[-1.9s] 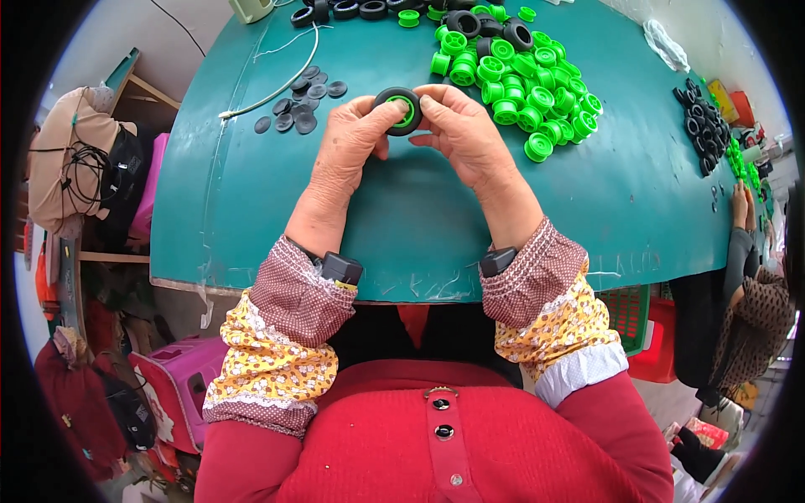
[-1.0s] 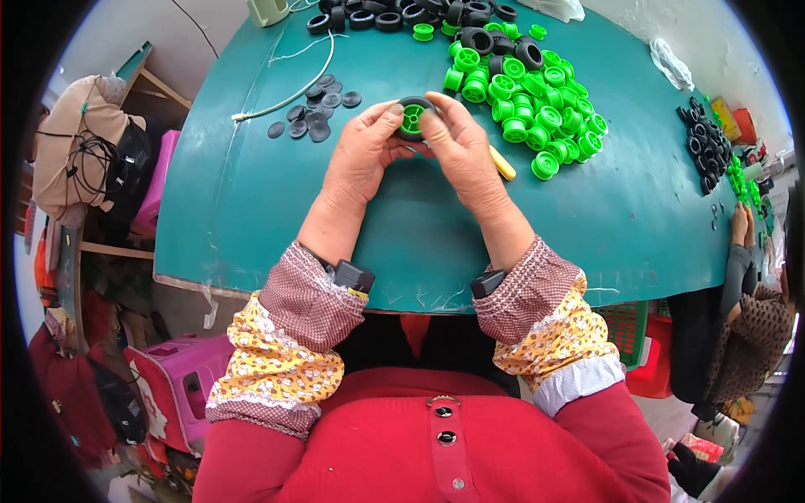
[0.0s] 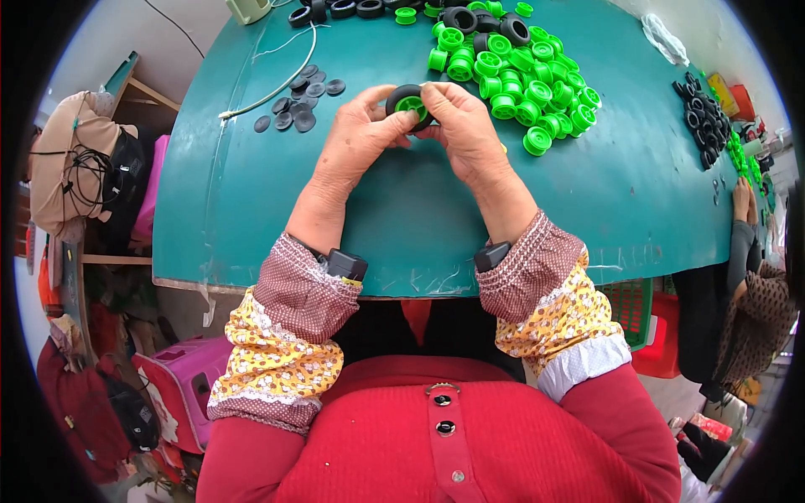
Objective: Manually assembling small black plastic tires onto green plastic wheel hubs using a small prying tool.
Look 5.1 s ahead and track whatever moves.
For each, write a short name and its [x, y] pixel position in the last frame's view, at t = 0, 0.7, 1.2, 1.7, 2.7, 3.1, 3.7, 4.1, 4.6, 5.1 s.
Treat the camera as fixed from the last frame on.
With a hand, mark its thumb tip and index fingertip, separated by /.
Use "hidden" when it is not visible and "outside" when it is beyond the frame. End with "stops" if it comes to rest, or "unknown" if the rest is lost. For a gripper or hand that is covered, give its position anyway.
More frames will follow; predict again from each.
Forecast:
black tire with green hub (assembled wheel): [410, 108] [392, 105] [404, 91] [393, 104] [378, 110] [389, 132] [388, 121] [385, 123] [389, 101] [393, 109]
left hand: [416, 118]/[406, 94] [380, 89]/[391, 85] [401, 93]/[396, 86] [397, 102]/[399, 103] [373, 99]/[394, 96] [393, 123]/[411, 115] [389, 110]/[411, 114] [376, 95]/[408, 118] [389, 81]/[398, 94] [414, 112]/[409, 97]
right hand: [422, 86]/[411, 94] [407, 100]/[395, 94] [415, 93]/[404, 89] [409, 102]/[401, 84] [389, 131]/[388, 84] [378, 169]/[376, 99] [392, 144]/[382, 97] [405, 115]/[376, 98] [419, 90]/[396, 95] [415, 92]/[407, 108]

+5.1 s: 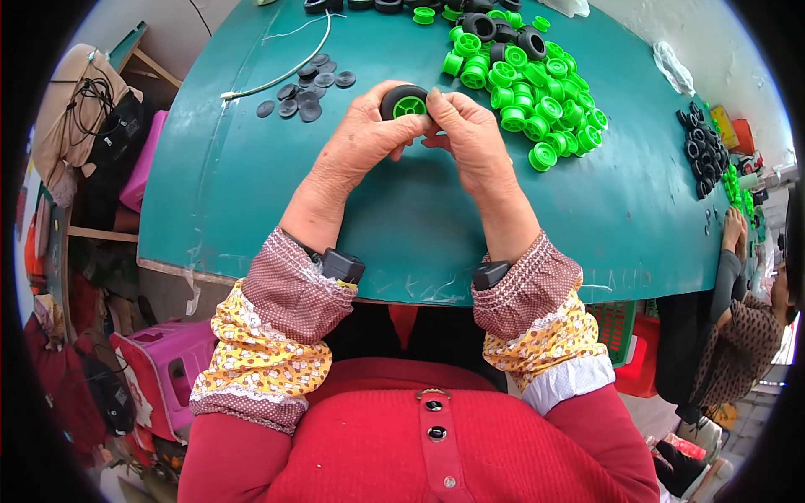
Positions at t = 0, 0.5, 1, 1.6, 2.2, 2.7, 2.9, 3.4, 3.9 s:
black tire with green hub (assembled wheel): [406, 108] [400, 110] [386, 122] [390, 126] [421, 113] [418, 114] [400, 121] [400, 125] [430, 107]
left hand: [428, 114]/[423, 98] [401, 97]/[414, 108] [374, 77]/[410, 98] [385, 83]/[400, 94] [411, 95]/[429, 104] [419, 110]/[433, 111] [399, 108]/[410, 105] [384, 104]/[395, 83] [412, 104]/[422, 104]
right hand: [431, 94]/[420, 109] [392, 149]/[409, 90] [385, 157]/[399, 95] [383, 156]/[395, 101] [394, 138]/[431, 95] [397, 137]/[430, 97] [383, 153]/[412, 97] [383, 164]/[395, 84] [401, 123]/[431, 96]

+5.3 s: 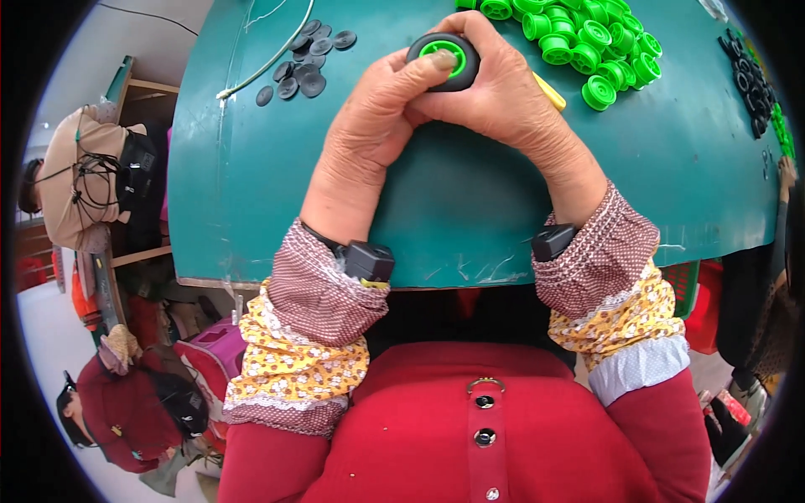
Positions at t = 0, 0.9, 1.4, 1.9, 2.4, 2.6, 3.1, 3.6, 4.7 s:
black tire with green hub (assembled wheel): [443, 63] [436, 66] [445, 62] [451, 53] [437, 62] [443, 58] [452, 55] [444, 63] [698, 291]
left hand: [440, 55]/[456, 53] [427, 59]/[445, 69] [430, 77]/[449, 75] [412, 50]/[429, 49] [427, 50]/[447, 52] [430, 47]/[451, 51] [398, 31]/[426, 41] [411, 43]/[424, 45] [386, 33]/[402, 43]
right hand: [418, 105]/[435, 35] [411, 106]/[417, 52] [421, 102]/[428, 54] [420, 84]/[450, 35] [408, 93]/[440, 30] [408, 99]/[428, 37] [412, 87]/[457, 27] [409, 89]/[444, 41] [703, 278]/[693, 271]

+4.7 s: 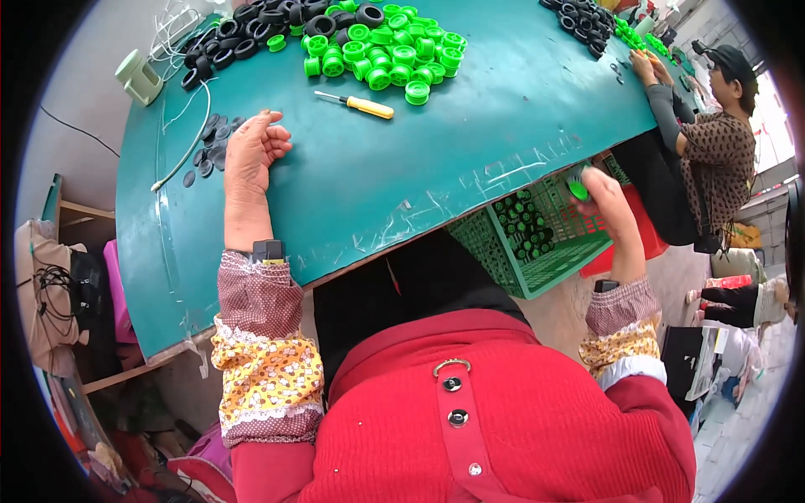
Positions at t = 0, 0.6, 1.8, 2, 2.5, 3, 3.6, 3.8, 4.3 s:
black tire with white lettering: hidden hidden [285, 75] [287, 135] [308, 154] [307, 120] [315, 113] [312, 106] [293, 113]
green plastic wheel hub: [418, 92] [418, 92] [418, 92] [418, 92] [418, 92] [411, 89] [322, 90] [324, 89] [328, 97]
left hand: [267, 110]/[279, 116] [274, 117]/[284, 122] [290, 84]/[281, 53] [301, 146]/[283, 99] [324, 169]/[299, 121] [326, 129]/[303, 102] [331, 129]/[312, 103] [327, 114]/[313, 91] [275, 106]/[293, 98]
right hand: [574, 172]/[568, 177] [405, 106]/[436, 105] [411, 117]/[431, 105] [402, 104]/[428, 90] [407, 100]/[432, 91] [407, 96]/[431, 82] [331, 104]/[330, 89] [339, 90]/[330, 93] [331, 99]/[325, 102]

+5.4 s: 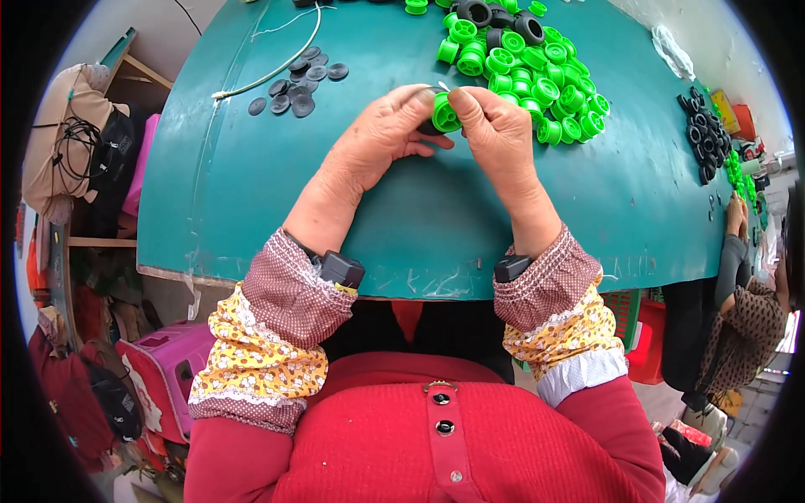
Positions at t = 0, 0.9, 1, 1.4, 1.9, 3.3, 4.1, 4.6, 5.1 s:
black tire with white lettering: [430, 113] [429, 101] [421, 103] [419, 102] [421, 109] [419, 110] [432, 114] [433, 106] [391, 94]
green plastic wheel hub: [447, 111] [436, 112] [428, 111] [427, 109] [429, 116] [417, 110] [441, 115] [445, 110] [395, 95]
left hand: [428, 95]/[442, 96] [451, 102]/[452, 89] [444, 103]/[441, 86] [442, 110]/[438, 88] [446, 118]/[440, 92] [415, 93]/[415, 84] [447, 132]/[449, 118] [446, 121]/[448, 106] [411, 98]/[416, 98]
right hand: [451, 94]/[450, 103] [466, 91]/[431, 89] [460, 86]/[425, 89] [456, 90]/[423, 96] [447, 97]/[422, 102] [444, 98]/[430, 94] [454, 89]/[425, 106] [455, 85]/[431, 96] [425, 64]/[397, 78]

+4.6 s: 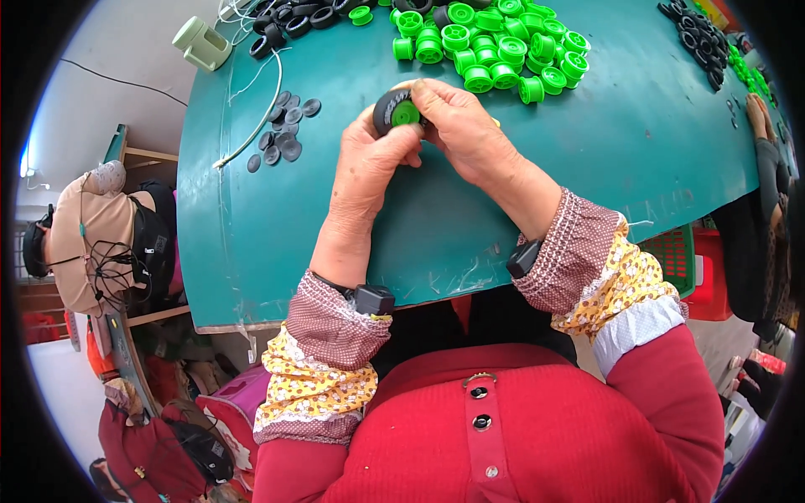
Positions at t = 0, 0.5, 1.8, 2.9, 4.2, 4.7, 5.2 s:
black tire with white lettering: [399, 113] [356, 117] [369, 114] [376, 110] [369, 106] [366, 110] [378, 110]
green plastic wheel hub: [405, 116] [359, 119] [376, 116] [383, 112] [375, 106] [370, 111] [385, 111]
left hand: [415, 123]/[416, 106] [375, 114]/[383, 111] [395, 117]/[397, 120] [395, 121]/[398, 129] [382, 109]/[388, 116] [379, 107]/[389, 114] [394, 116]/[399, 120]
right hand: [410, 86]/[394, 104] [372, 78]/[357, 99] [380, 82]/[367, 109] [391, 74]/[376, 102] [382, 81]/[370, 108] [376, 81]/[365, 100] [387, 79]/[378, 99]

